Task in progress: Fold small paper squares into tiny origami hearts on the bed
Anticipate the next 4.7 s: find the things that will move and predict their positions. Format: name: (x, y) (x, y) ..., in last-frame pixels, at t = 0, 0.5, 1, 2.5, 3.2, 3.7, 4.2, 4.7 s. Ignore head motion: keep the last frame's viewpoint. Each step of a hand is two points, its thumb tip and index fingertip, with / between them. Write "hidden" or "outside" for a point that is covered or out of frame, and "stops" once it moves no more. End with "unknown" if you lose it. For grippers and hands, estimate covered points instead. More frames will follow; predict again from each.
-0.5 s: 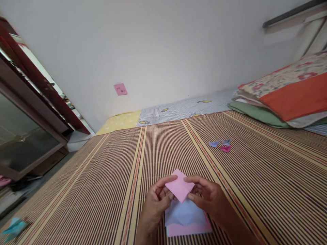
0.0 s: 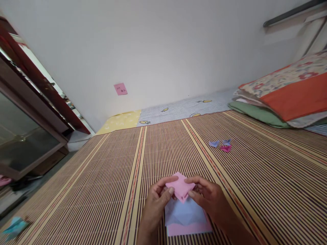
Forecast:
folded pink origami paper: (181, 186) (182, 188) (184, 189) (185, 187) (185, 187) (188, 187) (189, 186) (190, 184)
left hand: (174, 188)/(176, 179) (181, 192)/(179, 181) (179, 182)/(181, 188) (183, 195)/(181, 182) (181, 185)/(182, 187) (183, 185)/(180, 184) (184, 187)/(183, 186) (186, 183)/(185, 189)
right hand: (188, 190)/(185, 184) (190, 183)/(187, 187) (191, 181)/(192, 188) (192, 184)/(188, 181) (188, 189)/(188, 188) (189, 185)/(190, 191) (189, 184)/(188, 188) (190, 183)/(190, 187)

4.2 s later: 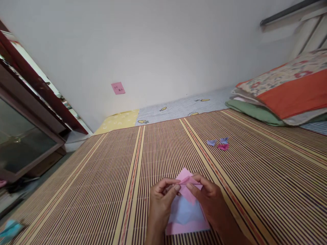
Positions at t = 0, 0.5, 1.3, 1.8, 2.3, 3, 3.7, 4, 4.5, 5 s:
folded pink origami paper: (186, 185) (187, 183) (189, 185) (190, 185) (192, 185) (188, 187) (189, 188) (187, 191) (181, 194) (182, 195)
left hand: (181, 186)/(180, 185) (183, 182)/(182, 188) (185, 182)/(182, 190) (186, 183)/(182, 190) (184, 182)/(182, 186) (189, 185)/(185, 193) (188, 185)/(186, 192) (188, 186)/(185, 188) (177, 180)/(176, 185) (176, 181)/(174, 186)
right hand: (186, 183)/(186, 187) (187, 182)/(188, 186) (190, 181)/(190, 186) (191, 181)/(192, 186) (194, 179)/(195, 183) (189, 184)/(191, 189) (189, 184)/(192, 176) (187, 185)/(187, 177) (184, 192)/(186, 198) (185, 186)/(193, 201)

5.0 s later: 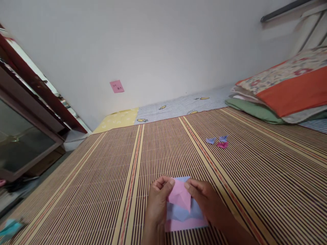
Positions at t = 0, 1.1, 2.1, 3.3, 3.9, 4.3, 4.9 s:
folded pink origami paper: (180, 193) (191, 186) (187, 193) (189, 186) (188, 185) (189, 185) (181, 193)
left hand: (174, 179)/(173, 184) (183, 183)/(180, 181) (183, 183)/(183, 188) (182, 181)/(181, 188) (183, 181)/(180, 190) (181, 179)/(179, 187) (175, 179)/(174, 186)
right hand: (184, 184)/(192, 199) (188, 178)/(188, 184) (182, 188)/(189, 198) (187, 180)/(190, 188) (186, 180)/(190, 189) (186, 180)/(190, 188) (182, 186)/(193, 198)

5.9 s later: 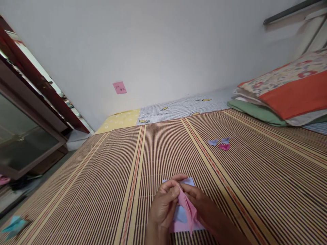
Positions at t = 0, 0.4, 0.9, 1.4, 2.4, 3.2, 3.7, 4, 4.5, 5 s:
folded pink origami paper: (188, 206) (192, 217) (189, 190) (191, 194) (184, 185) (181, 179) (181, 178) (180, 180) (180, 181) (183, 183)
left hand: (181, 188)/(181, 192) (183, 191)/(186, 197) (184, 184)/(182, 180) (185, 188)/(190, 189) (178, 190)/(180, 182) (182, 184)/(183, 182) (180, 179)/(182, 185) (182, 181)/(182, 183) (184, 183)/(181, 188) (189, 185)/(189, 191)
right hand: (179, 192)/(174, 194) (185, 202)/(180, 202) (189, 179)/(191, 184) (189, 180)/(190, 183) (190, 186)/(187, 181) (190, 185)/(188, 183) (188, 181)/(189, 187) (187, 184)/(189, 190) (187, 184)/(186, 189) (189, 182)/(188, 187)

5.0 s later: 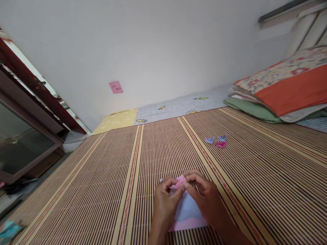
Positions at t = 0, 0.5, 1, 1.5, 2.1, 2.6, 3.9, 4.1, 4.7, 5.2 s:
folded pink origami paper: (179, 182) (182, 184) (185, 181) (186, 182) (183, 184) (186, 181) (191, 184) (191, 184) (185, 187) (178, 180)
left hand: (185, 185)/(185, 190) (186, 185)/(186, 189) (184, 183)/(181, 185) (182, 181)/(179, 185) (186, 184)/(184, 186) (183, 179)/(180, 182) (184, 181)/(182, 185) (184, 180)/(181, 186) (191, 188)/(189, 193) (177, 180)/(174, 186)
right hand: (185, 181)/(184, 186) (186, 182)/(186, 188) (192, 178)/(191, 182) (191, 178)/(191, 183) (188, 181)/(187, 183) (192, 177)/(192, 181) (191, 178)/(195, 181) (192, 178)/(197, 181) (189, 184)/(192, 181) (191, 173)/(187, 178)

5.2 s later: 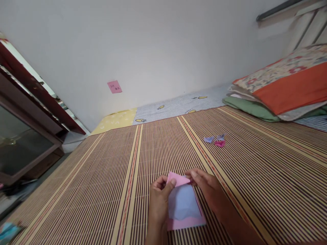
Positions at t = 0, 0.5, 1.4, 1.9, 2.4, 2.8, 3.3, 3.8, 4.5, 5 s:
folded pink origami paper: (177, 180) (173, 177) (179, 179) (177, 179) (174, 181) (175, 182) (176, 181) (177, 182) (175, 183) (182, 185)
left hand: (176, 179)/(173, 186) (172, 178)/(169, 184) (177, 180)/(174, 185) (176, 180)/(172, 185) (172, 181)/(169, 185) (175, 182)/(172, 187) (177, 180)/(176, 186) (179, 181)/(178, 188) (177, 182)/(174, 191) (183, 185)/(180, 189)
right hand: (189, 172)/(185, 177) (184, 179)/(183, 178) (184, 180)/(186, 188) (186, 180)/(184, 177) (185, 185)/(181, 185) (185, 182)/(187, 188) (185, 180)/(187, 184) (181, 186)/(184, 193) (185, 181)/(187, 191) (186, 178)/(186, 184)

